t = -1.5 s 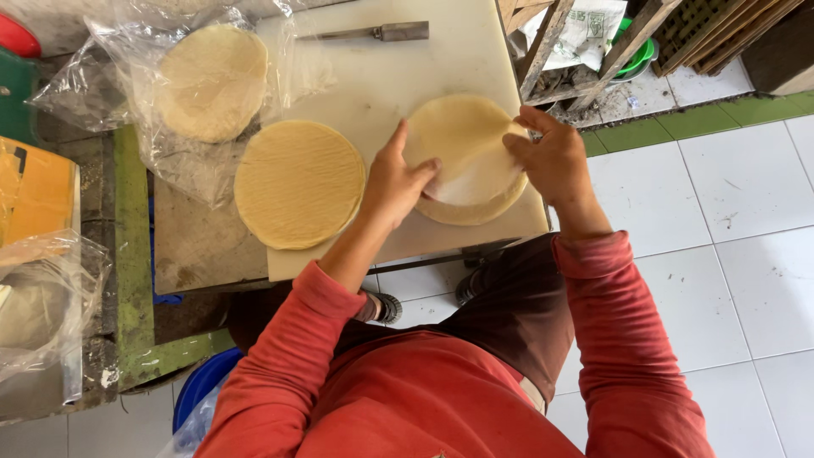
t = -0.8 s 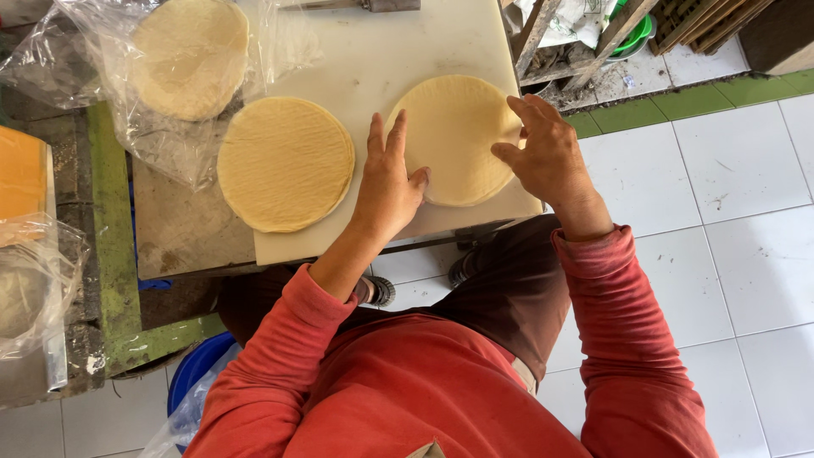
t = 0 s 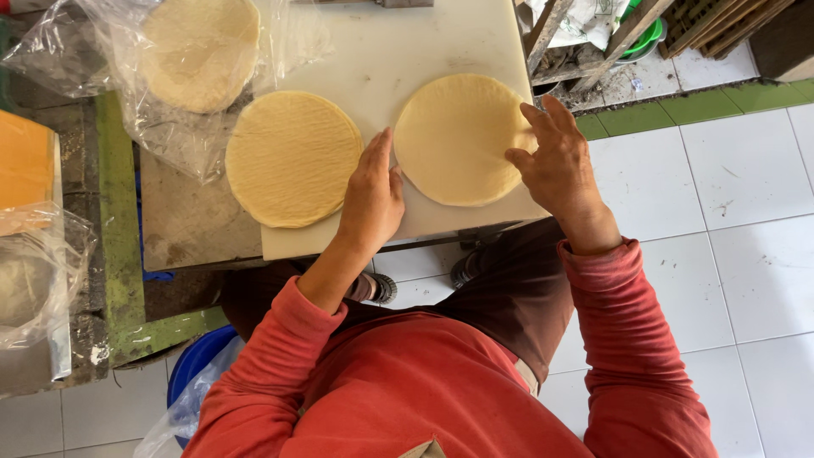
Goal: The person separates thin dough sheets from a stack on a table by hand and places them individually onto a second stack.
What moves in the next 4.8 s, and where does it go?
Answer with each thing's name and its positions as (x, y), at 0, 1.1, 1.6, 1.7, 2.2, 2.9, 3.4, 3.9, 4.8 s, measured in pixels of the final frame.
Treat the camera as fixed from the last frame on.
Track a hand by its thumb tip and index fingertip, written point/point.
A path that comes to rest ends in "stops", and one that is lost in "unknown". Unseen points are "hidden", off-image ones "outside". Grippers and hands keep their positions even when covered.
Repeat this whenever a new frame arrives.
left hand: (396, 169)/(387, 128) (257, 200)/(219, 172) (254, 193)/(222, 175) (300, 196)/(280, 177) (516, 146)/(521, 136) (501, 140)/(499, 128) (496, 135)/(498, 120) (496, 138)/(497, 121) (480, 117)/(489, 114)
right hand: (509, 153)/(528, 104) (336, 184)/(342, 153) (427, 201)/(423, 185) (507, 180)/(506, 167) (539, 161)/(546, 149) (520, 124)/(533, 99) (510, 123)/(529, 102) (506, 124)/(521, 111) (492, 139)/(503, 118)

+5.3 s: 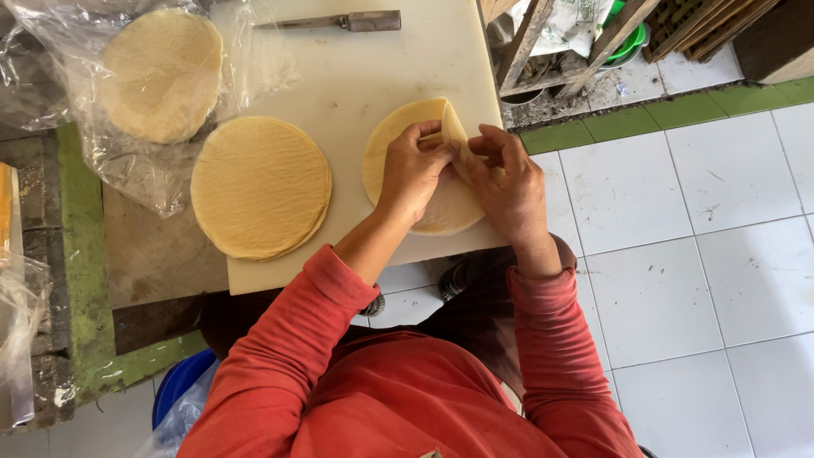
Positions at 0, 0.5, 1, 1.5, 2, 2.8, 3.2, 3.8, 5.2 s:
left hand: (455, 141)/(449, 124) (455, 142)/(449, 125) (453, 143)/(446, 127) (453, 141)/(446, 125) (457, 143)/(447, 123) (457, 146)/(446, 123) (460, 151)/(444, 121) (462, 153)/(455, 145) (463, 151)/(456, 138)
right hand: (469, 158)/(485, 129) (480, 139)/(491, 116) (486, 151)/(484, 141) (470, 172)/(480, 147) (471, 169)/(481, 148) (477, 165)/(481, 149) (469, 165)/(478, 150) (481, 158)/(482, 146) (484, 156)/(488, 150)

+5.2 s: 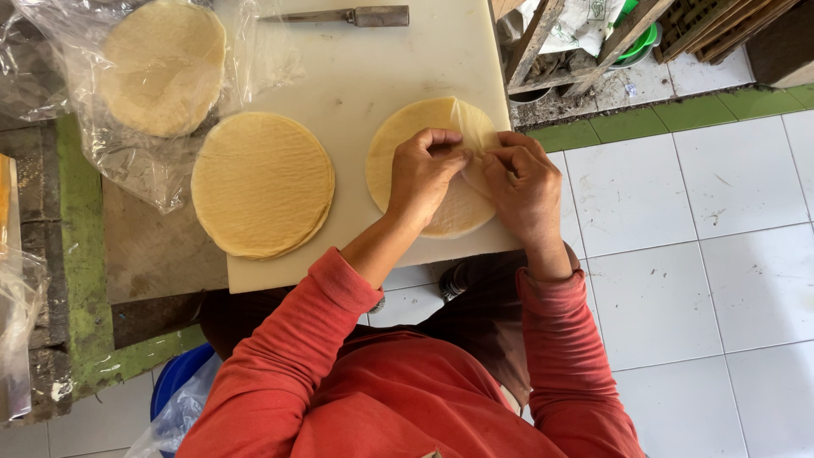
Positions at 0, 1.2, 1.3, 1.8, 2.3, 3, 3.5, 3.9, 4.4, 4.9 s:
right hand: (489, 158)/(493, 152) (487, 163)/(523, 116) (495, 155)/(524, 117) (504, 152)/(524, 120) (482, 169)/(503, 137) (498, 161)/(503, 153) (480, 179)/(492, 158) (482, 186)/(491, 164) (478, 182)/(487, 172) (481, 178)/(489, 170)

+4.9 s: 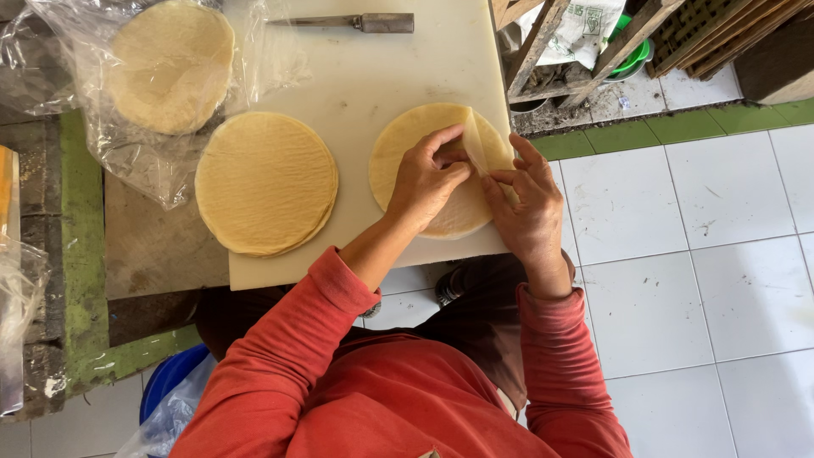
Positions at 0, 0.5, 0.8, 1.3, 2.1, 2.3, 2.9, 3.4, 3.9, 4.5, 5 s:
left hand: (468, 167)/(462, 128) (475, 168)/(463, 124) (472, 170)/(462, 128) (471, 167)/(460, 127) (412, 195)/(407, 167) (243, 230)/(228, 214) (199, 234)/(179, 210) (205, 245)/(182, 212) (214, 241)/(190, 212) (225, 234)/(188, 207) (221, 224)/(185, 198)
right hand: (483, 180)/(491, 172) (481, 180)/(497, 174) (504, 170)/(514, 165) (478, 190)/(499, 176) (476, 188)/(486, 176) (354, 226)/(351, 216) (228, 263)/(217, 251) (213, 262)/(205, 250) (208, 243)/(209, 240) (204, 243)/(214, 228) (201, 224)/(207, 220)

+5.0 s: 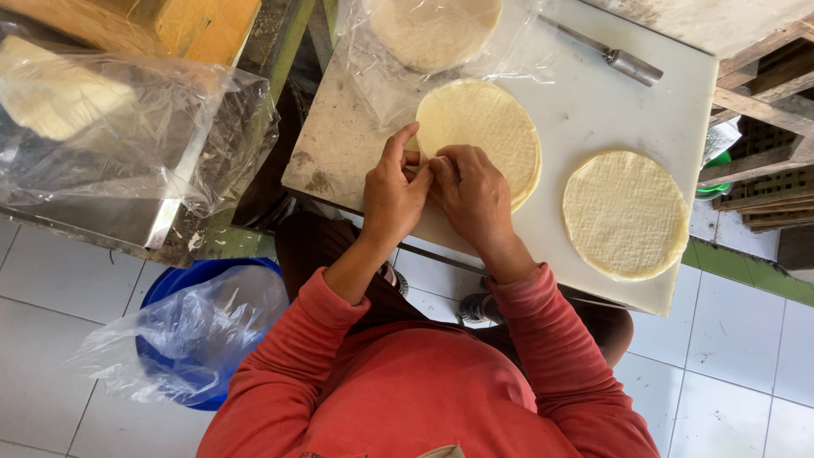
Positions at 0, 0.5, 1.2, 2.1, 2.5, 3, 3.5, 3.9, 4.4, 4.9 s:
thin round dough sheet: (477, 145) (482, 145) (513, 119) (594, 177) (636, 207) (617, 212) (631, 211) stops
thin round dough sheet: hidden hidden (478, 173) (477, 149) (479, 146) (485, 142) stops
left hand: (432, 167)/(414, 125) (442, 153)/(421, 121) (446, 148)/(437, 137) (446, 145)/(428, 151) (441, 142)/(424, 143) (540, 181)/(541, 159) (604, 259)/(612, 221) (605, 267)/(610, 220) stops
right hand: (439, 162)/(444, 160) (448, 145)/(462, 142) (548, 68)/(555, 76) unknown

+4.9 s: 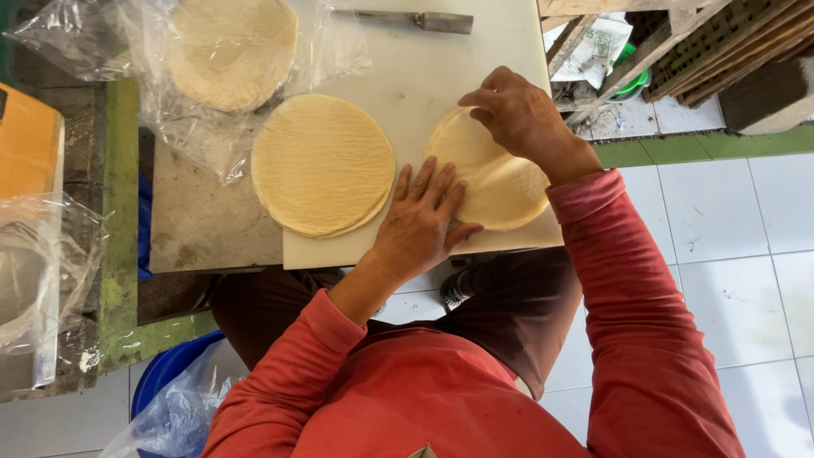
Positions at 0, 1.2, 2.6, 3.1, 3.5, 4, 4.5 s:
thin round dough sheet: (323, 164) (323, 164) (313, 157) (316, 146) stops
left hand: (480, 229)/(461, 184) (456, 221)/(448, 194) (253, 179)/(265, 162) (273, 188)/(276, 166) (279, 195)/(270, 162) (278, 197)/(274, 167) (267, 188)/(277, 185)
right hand: (475, 115)/(467, 104) (454, 136)/(454, 127) (292, 229)/(294, 224) (280, 177)/(285, 166) (284, 182)/(285, 178) (286, 185)/(291, 176) (283, 190)/(291, 175)

